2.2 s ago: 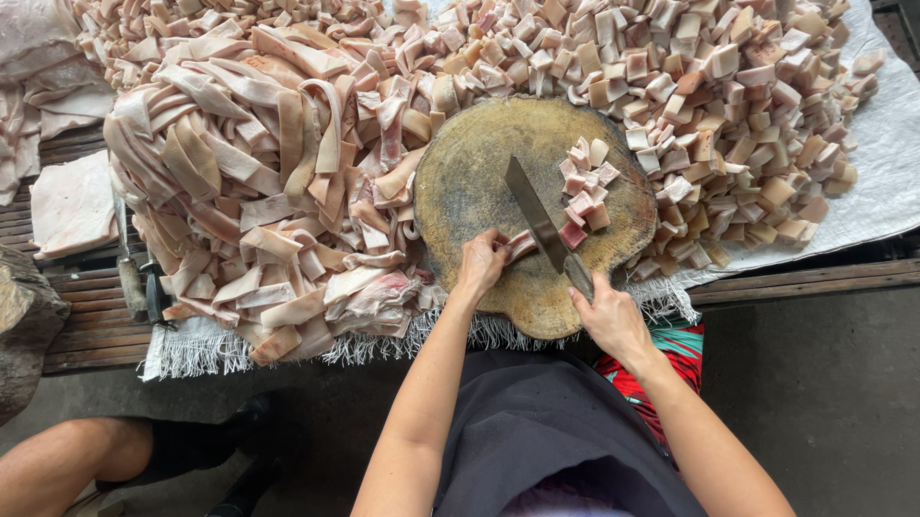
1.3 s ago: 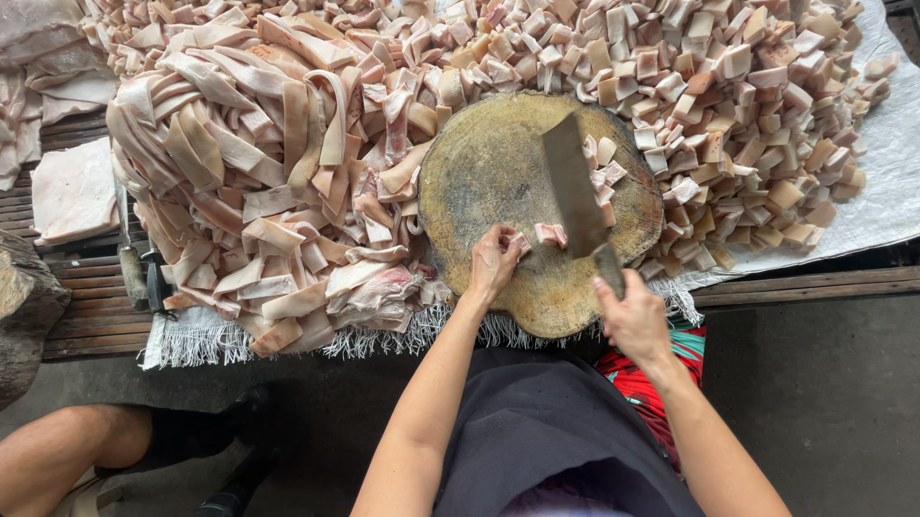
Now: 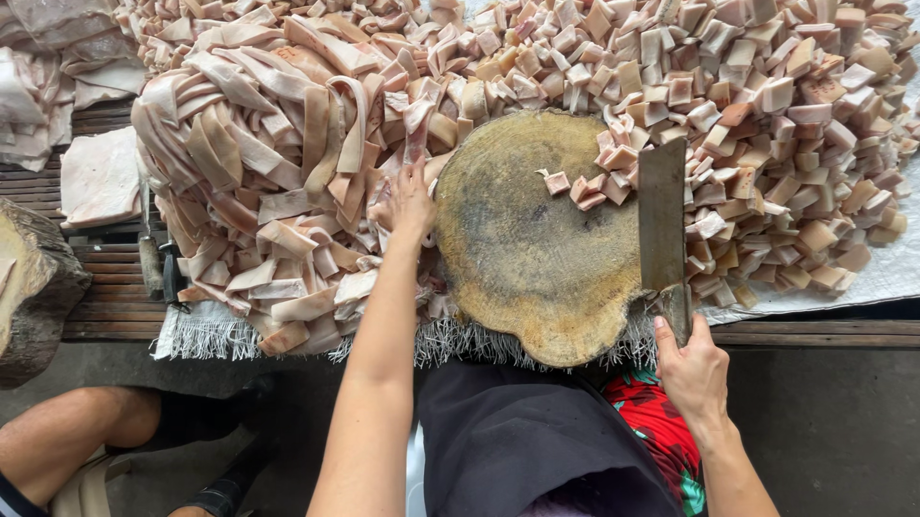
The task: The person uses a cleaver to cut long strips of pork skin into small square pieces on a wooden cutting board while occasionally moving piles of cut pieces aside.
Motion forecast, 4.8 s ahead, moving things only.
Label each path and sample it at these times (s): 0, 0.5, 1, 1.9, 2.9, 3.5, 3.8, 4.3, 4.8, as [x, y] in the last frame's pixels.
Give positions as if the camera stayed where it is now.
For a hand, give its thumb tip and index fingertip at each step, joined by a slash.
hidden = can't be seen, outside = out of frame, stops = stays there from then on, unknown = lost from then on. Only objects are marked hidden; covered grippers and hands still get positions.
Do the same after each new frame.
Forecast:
steel cleaver: [664, 237] [567, 251] [614, 239] [626, 238] [615, 233] [614, 219] [590, 208] [635, 169] [605, 219]
pale flat pork skin strip: [427, 169] [416, 169] [499, 206] [456, 216] stops
long pink pork skin strip: hidden hidden hidden [567, 226] [574, 247] [540, 266] [540, 267] [548, 262] [540, 261]
left hand: [426, 198]/[420, 158] [401, 191]/[401, 188] [493, 258]/[493, 248] [524, 176]/[525, 158] [556, 205]/[546, 184] [490, 275]/[486, 268] [489, 276]/[485, 270] [506, 267]/[505, 263] [505, 264]/[503, 260]
right hand: [658, 321]/[670, 322] [598, 324]/[612, 322] [625, 319]/[644, 316] [636, 316]/[658, 313] [627, 314]/[649, 312] [625, 311]/[638, 309] [601, 311]/[616, 315] [642, 295]/[660, 284] [624, 304]/[631, 314]

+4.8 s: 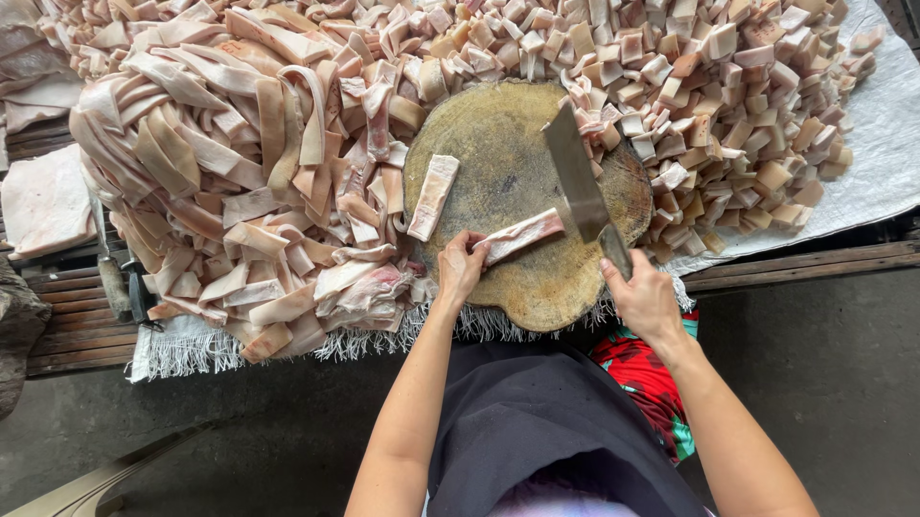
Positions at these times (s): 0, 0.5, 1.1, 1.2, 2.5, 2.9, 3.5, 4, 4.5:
steel cleaver: [578, 184] [551, 202] [550, 178] [546, 212] [527, 212] [564, 177] [589, 203] [584, 201] [542, 204]
pale flat pork skin strip: [433, 197] [433, 197] [433, 197] [433, 197] [433, 197] [433, 197] [442, 188] [524, 233] [516, 235]
long pink pork skin strip: [519, 236] [524, 233] [533, 228] [532, 230] [525, 233] [523, 216] hidden hidden hidden
left hand: [485, 242]/[483, 239] [489, 238]/[487, 235] [508, 230]/[508, 228] [505, 229]/[505, 228] [513, 226]/[511, 226] [468, 216]/[465, 199] [450, 210]/[443, 210] [495, 240]/[489, 234] [484, 241]/[481, 236]
right hand: [605, 264]/[613, 274] [581, 276]/[600, 277] [577, 269]/[597, 262] [579, 284]/[594, 277] [562, 284]/[580, 282] [595, 275]/[607, 269] [608, 276]/[618, 276] [603, 277]/[617, 275] [568, 271]/[589, 264]

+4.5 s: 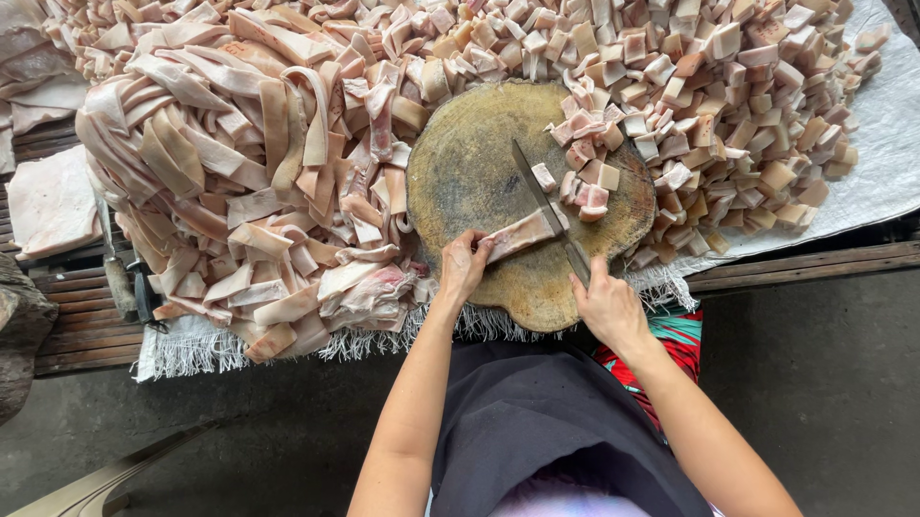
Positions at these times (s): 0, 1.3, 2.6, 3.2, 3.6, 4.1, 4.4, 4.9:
steel cleaver: [546, 205] [565, 137] [557, 203] [655, 195] [665, 152] [662, 146] [655, 148] [647, 155]
heap of pork skin squares: [586, 151] [586, 151] [586, 151] [648, 97] outside outside outside hidden
left hand: [488, 241]/[485, 237] [494, 238]/[492, 235] [519, 227]/[515, 223] [615, 217]/[587, 152] [603, 92]/[643, 45] [601, 33]/outside [604, 67]/[632, 32] [409, 121]/[367, 77]
right hand: [572, 272]/[594, 265] [582, 264]/[595, 258] [588, 274]/[593, 282] [653, 274]/[669, 268] [652, 226]/[656, 236] [646, 222]/[650, 228] [647, 225]/[659, 226] [650, 247]/[663, 240]

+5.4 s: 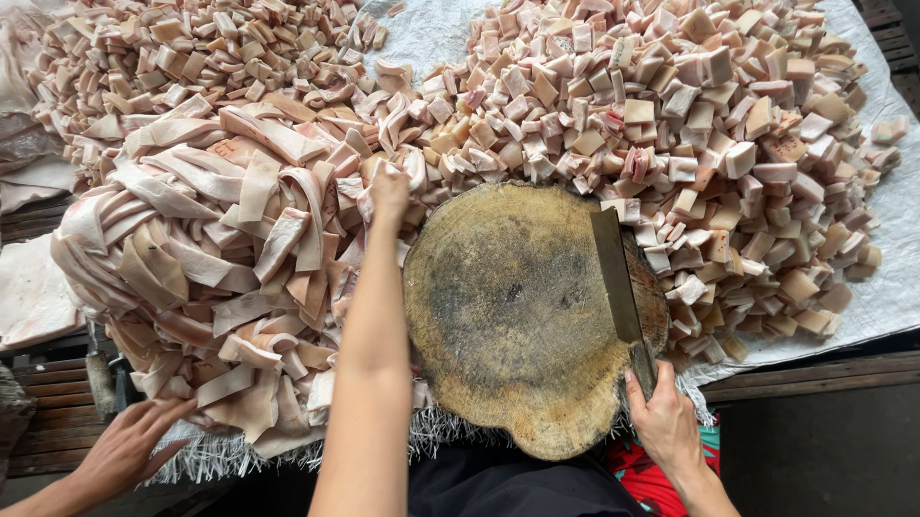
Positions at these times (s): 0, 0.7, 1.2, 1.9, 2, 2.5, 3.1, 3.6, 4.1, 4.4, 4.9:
steel cleaver: [618, 287] [641, 312] [633, 291] [634, 303] [641, 279] [620, 308] [600, 319] [580, 328] [636, 262] [569, 318] [579, 282]
long whitish pork skin strip: [405, 169] [560, 330] [554, 336] [551, 340] [550, 338] [547, 341] [537, 346] [553, 344] [558, 337] stops
left hand: [406, 169]/[382, 154] [513, 318]/[513, 297] [512, 354]/[507, 341] [503, 353]/[500, 339] [501, 352]/[500, 340] [507, 353]/[503, 341] [510, 352]/[504, 341] [530, 347]/[523, 337] [532, 338]/[526, 331] stops
right hand: [629, 373]/[647, 366] [653, 408]/[666, 399] [663, 429]/[681, 405] [658, 407]/[665, 402] [664, 417]/[679, 398] [648, 410]/[658, 400] [632, 410]/[639, 410] [603, 410]/[629, 400] [647, 418]/[658, 406] [602, 410]/[614, 409] [607, 423]/[619, 404]

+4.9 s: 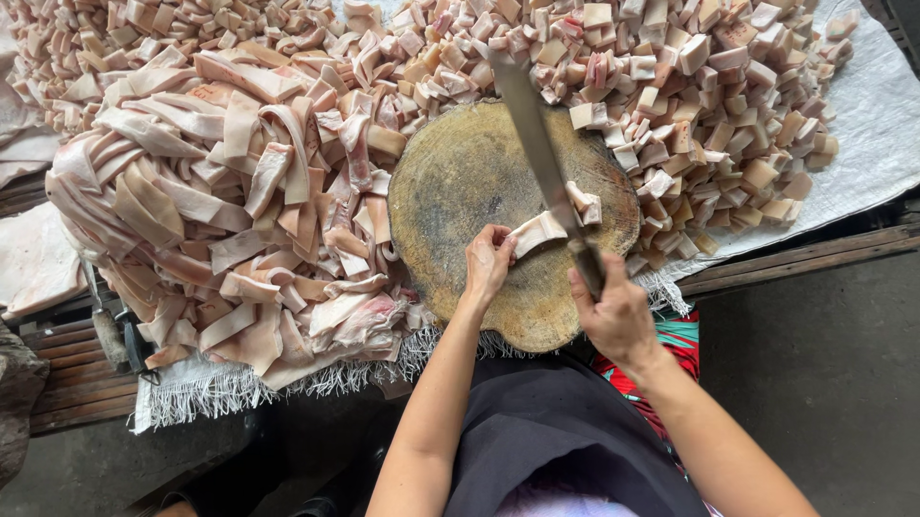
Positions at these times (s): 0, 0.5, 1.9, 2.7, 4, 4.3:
steel cleaver: [540, 158] [533, 146] [642, 185] [638, 186] [605, 187] [616, 207]
left hand: [511, 238]/[510, 234] [510, 239]/[508, 234] [584, 213]/[596, 195] [531, 92]/[522, 80] [479, 236]/[463, 206] [487, 225]/[475, 217]
right hand: [575, 278]/[586, 266] [578, 274]/[592, 260] [644, 267]/[664, 268] [642, 265]/[658, 270] [621, 269]/[639, 263] [631, 291]/[651, 280]

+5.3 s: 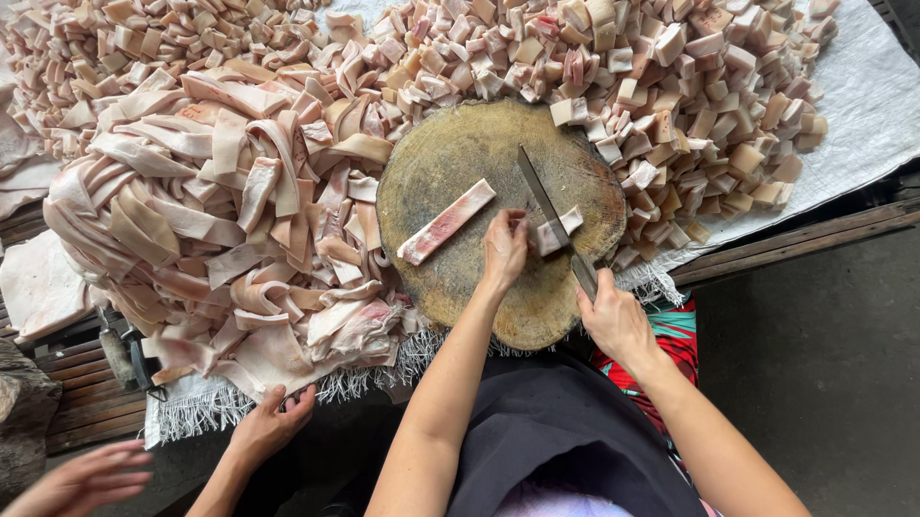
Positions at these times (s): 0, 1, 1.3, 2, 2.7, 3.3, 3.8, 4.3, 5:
steel cleaver: [551, 215] [611, 189] [606, 195] [604, 190] [603, 204] [568, 182] [555, 200] [542, 216] [533, 212]
red-streaked pork skin strip: [446, 221] [446, 221] [446, 221] [446, 221] [489, 214] [527, 239] [513, 247] [518, 245] [505, 246]
short pale pork skin piece: [555, 233] [570, 203] [576, 204] hidden hidden hidden hidden hidden hidden
left hand: [526, 224]/[525, 218] [557, 208]/[549, 200] [566, 210]/[563, 206] [466, 161]/[457, 133] [492, 211]/[497, 204] [483, 256]/[480, 253] [476, 258]/[474, 251] [482, 256]/[481, 252] [482, 255]/[482, 250]
right hand: [577, 286]/[599, 279] [623, 269]/[638, 264] [618, 270]/[640, 267] [618, 270]/[644, 260] [621, 278]/[639, 268] [605, 279]/[619, 260] [589, 273]/[602, 268] [572, 283]/[590, 279] [568, 284]/[582, 284]

